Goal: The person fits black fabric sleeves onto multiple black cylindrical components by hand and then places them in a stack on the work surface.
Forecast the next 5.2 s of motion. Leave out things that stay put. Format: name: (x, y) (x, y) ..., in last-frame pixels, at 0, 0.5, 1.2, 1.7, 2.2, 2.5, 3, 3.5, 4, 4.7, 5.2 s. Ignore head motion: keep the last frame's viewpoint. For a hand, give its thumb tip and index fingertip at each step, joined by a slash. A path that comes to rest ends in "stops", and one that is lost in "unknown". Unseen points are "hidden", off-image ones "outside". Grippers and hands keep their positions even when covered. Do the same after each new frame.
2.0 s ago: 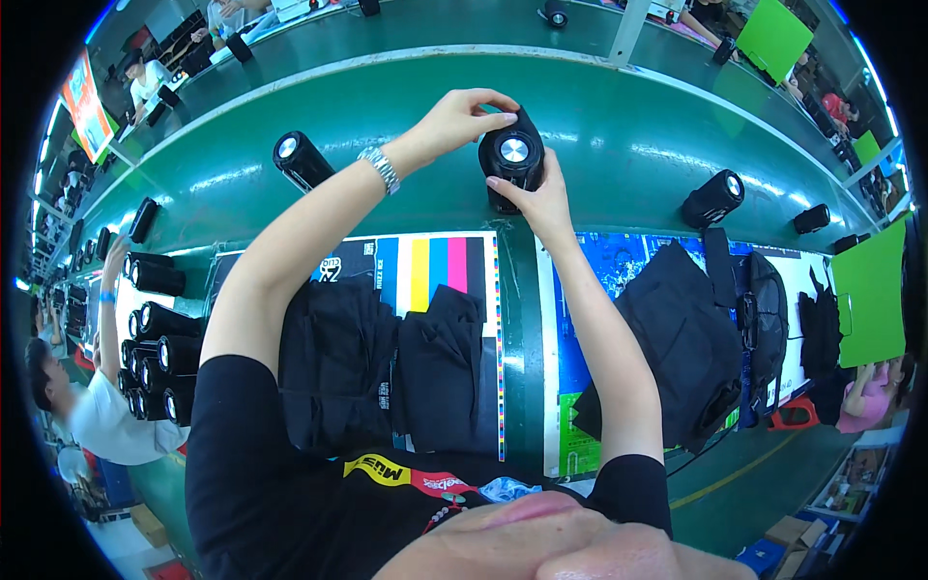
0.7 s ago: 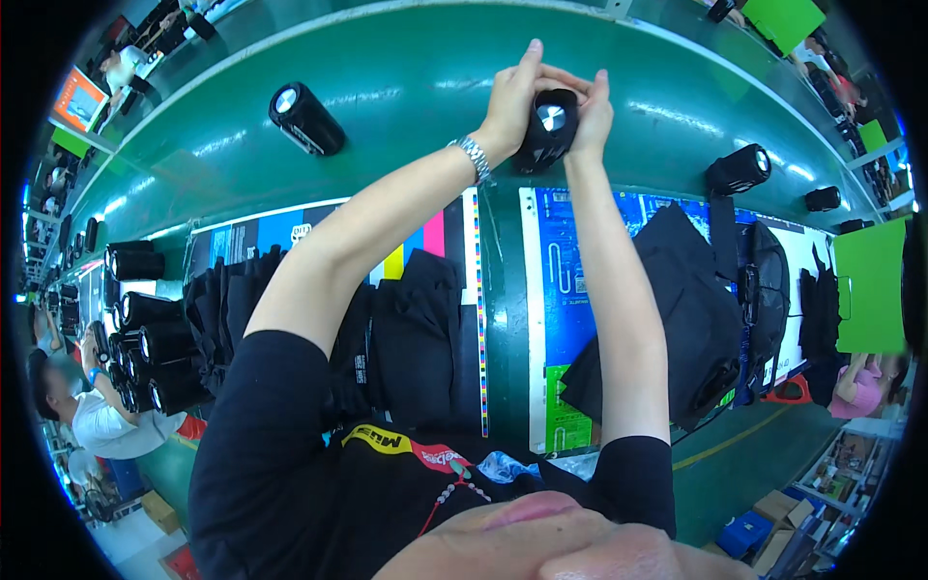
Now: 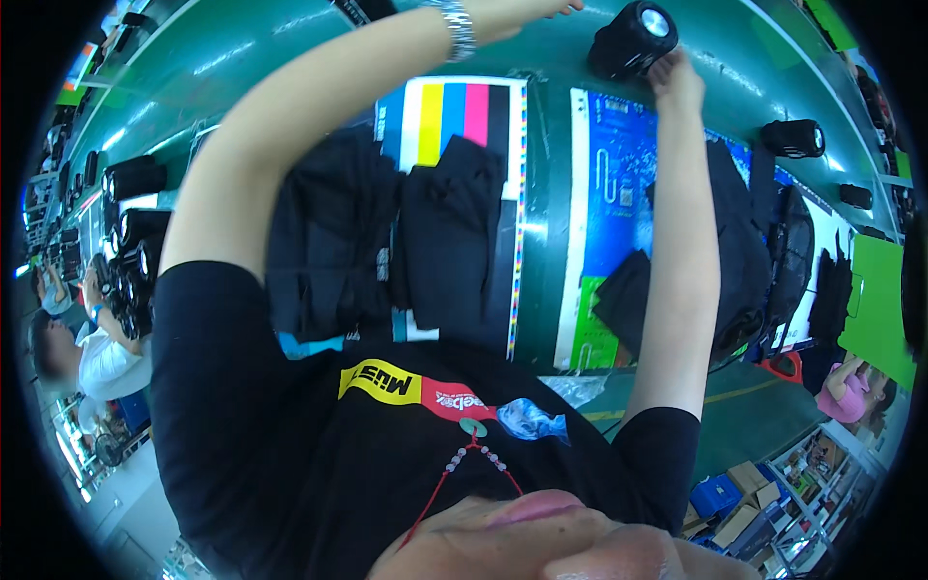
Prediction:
black cylindrical speaker: (362, 7) (362, 7) (362, 7) (362, 7) (362, 7) (362, 7) (362, 7) (362, 7) outside outside outside
black fabric sleeve: (450, 232) (471, 223) (500, 178) (449, 132) (460, 116) (429, 84) outside outside outside (561, 21) outside
black fabric sleeve: hidden hidden (535, 205) (576, 210) (511, 218) (486, 173) (517, 37) (545, 23) (583, 45) (592, 75) (553, 96)
left hand: outside/(579, 2) (478, 184)/(488, 171) (435, 60)/(498, 88) (451, 100)/(463, 75) (430, 79)/(469, 71) (412, 70)/(442, 52) outside outside outside outside outside
right hand: (674, 45)/(661, 47) (489, 208)/(514, 189) (559, 154)/(532, 129) (592, 156)/(600, 132) (501, 124)/(495, 114) (466, 81)/(469, 77) outside outside (584, 1)/(584, 6) (605, 33)/(607, 34) (564, 14)/(558, 15)

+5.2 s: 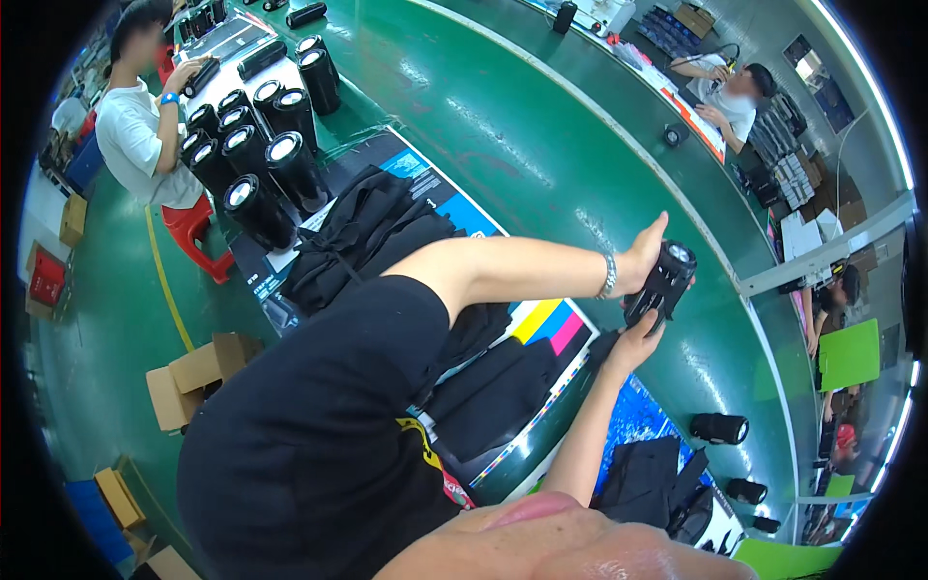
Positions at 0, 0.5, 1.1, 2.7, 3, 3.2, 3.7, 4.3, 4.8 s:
black cylindrical speaker: (660, 286) (622, 268) (654, 300) (665, 355) (672, 351) (679, 362) (702, 385) stops
black cylindrical speaker: (297, 171) (297, 171) (297, 171) (297, 171) (297, 171) (297, 171) (295, 179) (494, 151) (570, 208)
black fabric sleeve: (655, 294) (619, 278) (664, 286) (657, 360) (666, 354) (674, 362) (697, 386) stops
black fabric sleeve: (605, 348) (588, 351) (625, 340) hidden hidden hidden (740, 389) (634, 424) (616, 393)
left hand: (659, 206)/(687, 260) (611, 191)/(654, 236) (688, 265)/(683, 268) (689, 315)/(688, 336) (681, 325)/(673, 323) (674, 310)/(666, 290) (284, 175)/(313, 134) (505, 139)/(493, 115) (594, 203)/(596, 142)
right hand: (655, 306)/(647, 301) (647, 292)/(611, 299) (640, 294)/(676, 286) (696, 331)/(682, 331) (696, 351)/(691, 343) (695, 361)/(691, 353) (782, 382)/(769, 377) (705, 399)/(673, 399) (673, 387)/(665, 362)

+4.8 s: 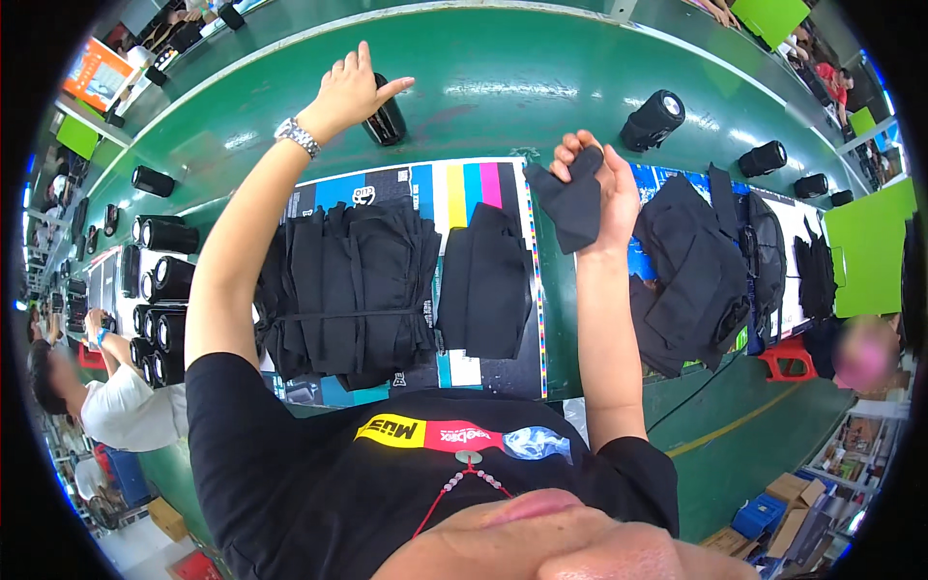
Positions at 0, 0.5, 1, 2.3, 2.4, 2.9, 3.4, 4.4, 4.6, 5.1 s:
black cylindrical speaker: (381, 113) (358, 118) (358, 118) (358, 118) (358, 118) (409, 87) (463, 93) (640, 46) (573, 41) (591, 41)
black fabric sleeve: (570, 199) (460, 162) (419, 141) (459, 85) (475, 93) (495, 99) (504, 125) (499, 61) (497, 79) (526, 90)
left hand: (410, 86)/(366, 48) (449, 116)/(457, 118) (400, 120)/(431, 113) (437, 87)/(438, 86) (446, 97)/(446, 96) (476, 85)/(484, 88) (483, 103)/(478, 96) (446, 80)/(446, 76) (478, 57)/(480, 47) (526, 66)/(514, 63)
right hand: (612, 148)/(583, 136) (486, 130)/(487, 114) (468, 119)/(464, 106) (482, 70)/(480, 76) (488, 81)/(489, 88) (519, 100)/(517, 109) (531, 129)/(531, 133) (486, 87)/(500, 67) (483, 118)/(499, 84) (511, 103)/(522, 88)

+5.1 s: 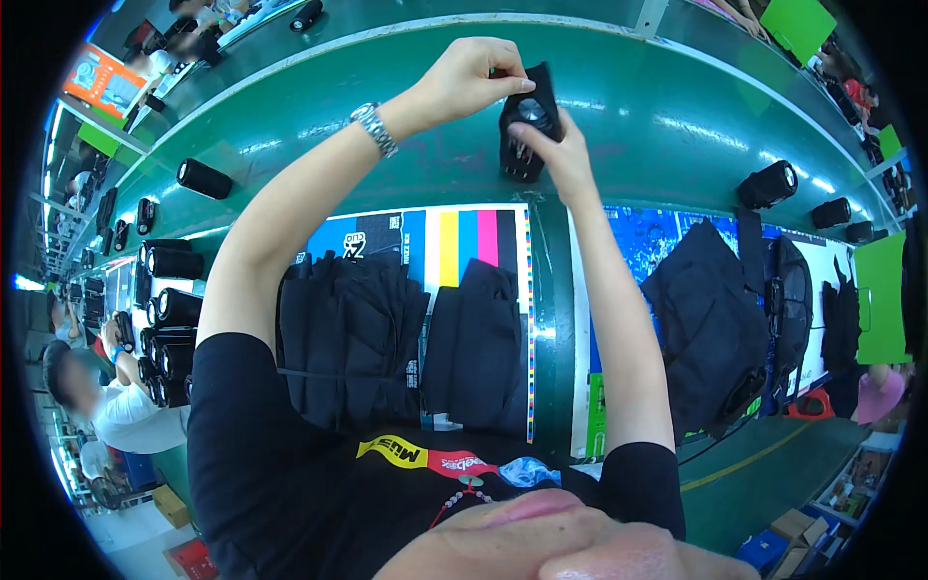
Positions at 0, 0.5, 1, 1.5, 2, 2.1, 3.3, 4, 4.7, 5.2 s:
black cylindrical speaker: (526, 135) (541, 159) (538, 221) (541, 123) (562, 129) (562, 132) hidden hidden hidden hidden
black fabric sleeve: (528, 116) (548, 150) (536, 226) (544, 114) (566, 143) (565, 143) (663, 168) stops
black fabric sleeve: hidden hidden hidden (476, 342) (476, 342) (476, 342) (441, 374) (375, 352) (343, 363) (314, 306)
left hand: (525, 88)/(512, 85) (485, 46)/(512, 57) (543, 167)/(561, 140) (502, 66)/(554, 83) (528, 101)/(549, 120) (528, 106)/(547, 126) (411, 357)/(424, 321) (320, 357)/(318, 342) (272, 337)/(303, 336) (250, 315)/(273, 302)
right hand: (510, 132)/(526, 110) (612, 70)/(568, 82) (570, 156)/(566, 135) (597, 101)/(550, 91) (590, 118)/(583, 114) (593, 115)/(582, 114) (470, 370)/(440, 360) (366, 373)/(356, 323) (329, 380)/(318, 332) (282, 266)/(287, 250)

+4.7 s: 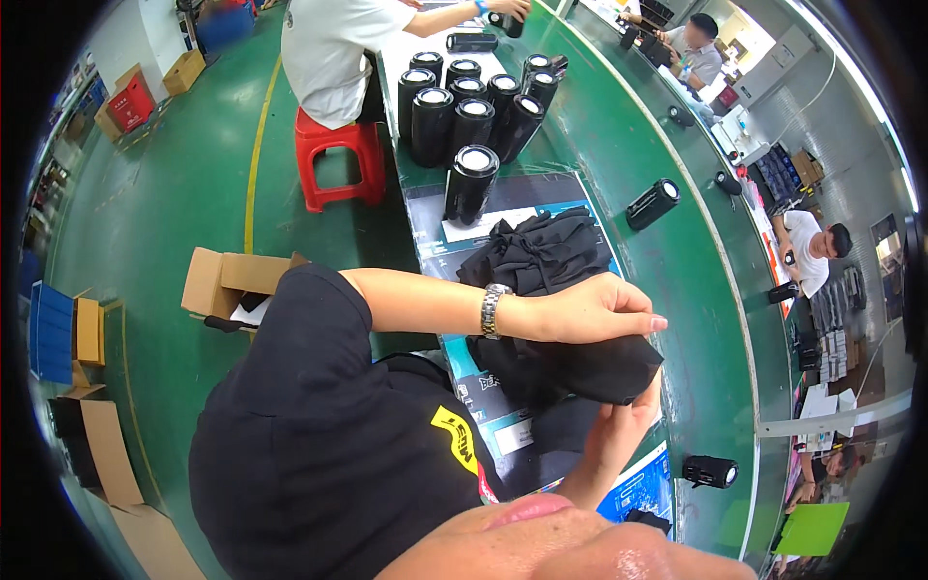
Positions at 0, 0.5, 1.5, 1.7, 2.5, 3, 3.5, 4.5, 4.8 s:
black cylindrical speaker: (651, 204) (651, 204) (651, 204) (651, 204) (651, 204) (691, 340) (699, 353) (726, 328) (756, 361)
black fabric sleeve: (602, 365) (661, 335) (681, 231) (693, 255) (693, 318) (691, 337) (685, 356) (716, 338) (744, 361)
left hand: (656, 325)/(638, 339) (677, 310)/(671, 319) (682, 210)/(680, 209) (690, 232)/(690, 234) (684, 291)/(676, 301) (688, 320)/(681, 330) (693, 319)/(696, 322) (694, 301)/(710, 331) (719, 309)/(717, 325)
right hand: (619, 372)/(636, 347) (704, 332)/(697, 322) (696, 242)/(696, 244) (704, 268)/(701, 268) (690, 322)/(683, 324) (685, 352)/(680, 350) (672, 369)/(672, 369) (716, 368)/(706, 363) (704, 367)/(736, 374)

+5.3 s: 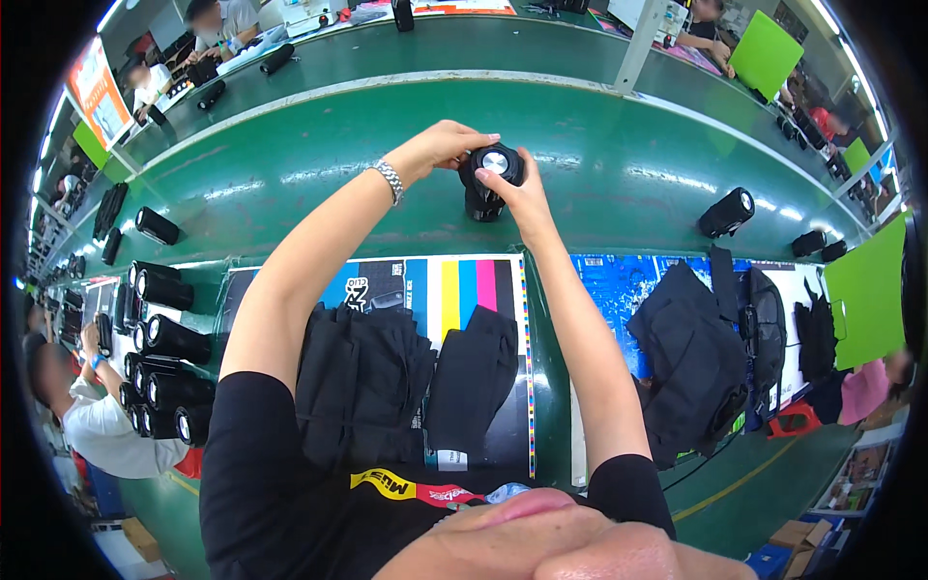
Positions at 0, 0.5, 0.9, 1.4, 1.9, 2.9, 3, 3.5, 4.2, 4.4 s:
black cylindrical speaker: (489, 181) (544, 185) (524, 178) (530, 177) (556, 225) stops
black cylindrical speaker: (194, 423) (194, 423) (194, 423) (194, 423) (194, 423) (194, 423) (194, 423) (194, 423) (208, 417) (222, 404)
black fabric sleeve: (487, 173) (540, 162) (526, 158) (530, 185) (551, 242) stops
black fabric sleeve: hidden hidden hidden hidden (474, 373) (479, 305) (477, 298) (499, 305) (536, 345) (532, 350)
black fabric sleeve: (471, 380) (471, 380) (471, 380) (471, 380) (471, 380) (529, 345) (548, 367) (510, 391) (507, 411) (510, 413)
left hand: (499, 139)/(493, 149) (491, 113)/(494, 107) (499, 108)/(529, 128) (506, 143)/(530, 155) (510, 160)/(504, 170) (480, 306)/(489, 298) (471, 285)/(480, 268) (494, 314)/(496, 285) (221, 429)/(191, 379) (215, 423)/(199, 377)
right hand: (489, 167)/(509, 149) (538, 150)/(519, 145) (552, 107)/(515, 123) (552, 154)/(537, 160) (604, 198)/(589, 206) (587, 301)/(565, 293) (609, 298)/(591, 318) (545, 309)/(544, 295) (557, 310)/(549, 304) (554, 314)/(549, 305)

